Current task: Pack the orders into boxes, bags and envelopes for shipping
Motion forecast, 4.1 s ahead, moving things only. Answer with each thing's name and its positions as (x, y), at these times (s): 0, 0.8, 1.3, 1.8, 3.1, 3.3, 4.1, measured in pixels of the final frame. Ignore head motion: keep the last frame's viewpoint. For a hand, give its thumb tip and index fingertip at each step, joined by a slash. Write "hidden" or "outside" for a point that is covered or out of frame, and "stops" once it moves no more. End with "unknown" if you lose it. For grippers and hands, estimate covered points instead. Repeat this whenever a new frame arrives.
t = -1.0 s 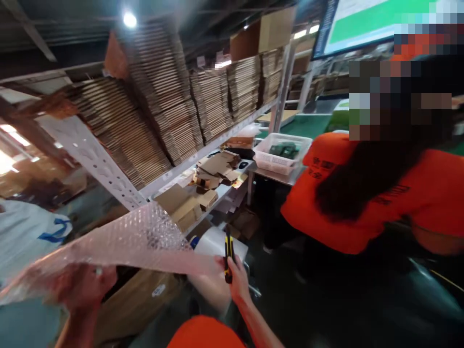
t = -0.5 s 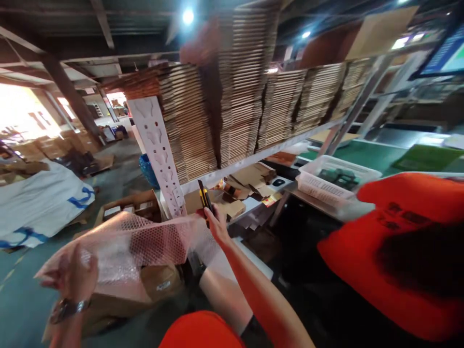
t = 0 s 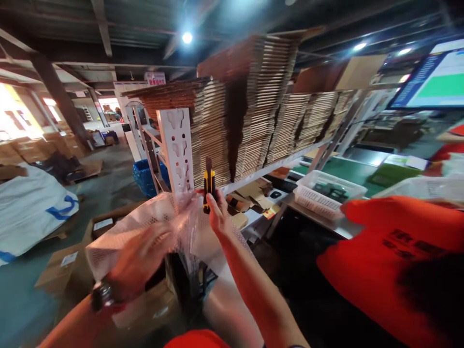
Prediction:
bubble wrap sheet: (149, 237) (177, 236) (175, 228) (173, 221) (167, 218) (167, 217) hidden
yellow and black utility knife: (210, 186) (211, 188) (217, 230) (196, 224) (198, 216) (198, 215) (201, 264)
right hand: (207, 195)/(204, 192) (209, 195)/(209, 194) (211, 235)/(209, 230) (192, 232)/(195, 221) unknown

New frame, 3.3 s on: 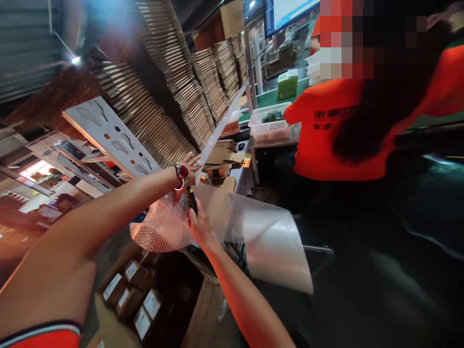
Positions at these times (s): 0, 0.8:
yellow and black utility knife: (191, 201) (223, 239)
right hand: (190, 208)/(188, 198) (209, 248)/(213, 247)

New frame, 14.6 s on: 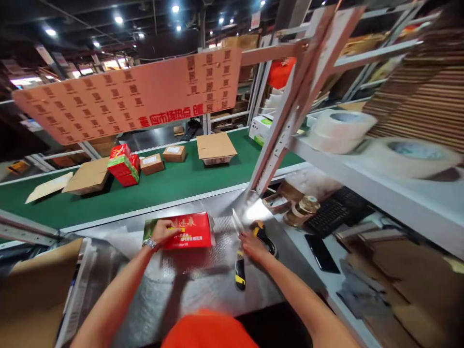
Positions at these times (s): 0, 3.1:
bubble wrap sheet: (185, 253) (169, 253)
red and green product box: (178, 232) (179, 244)
left hand: (183, 229)/(172, 234) (187, 240)/(183, 244)
right hand: (243, 242)/(241, 246) (222, 229)/(235, 231)

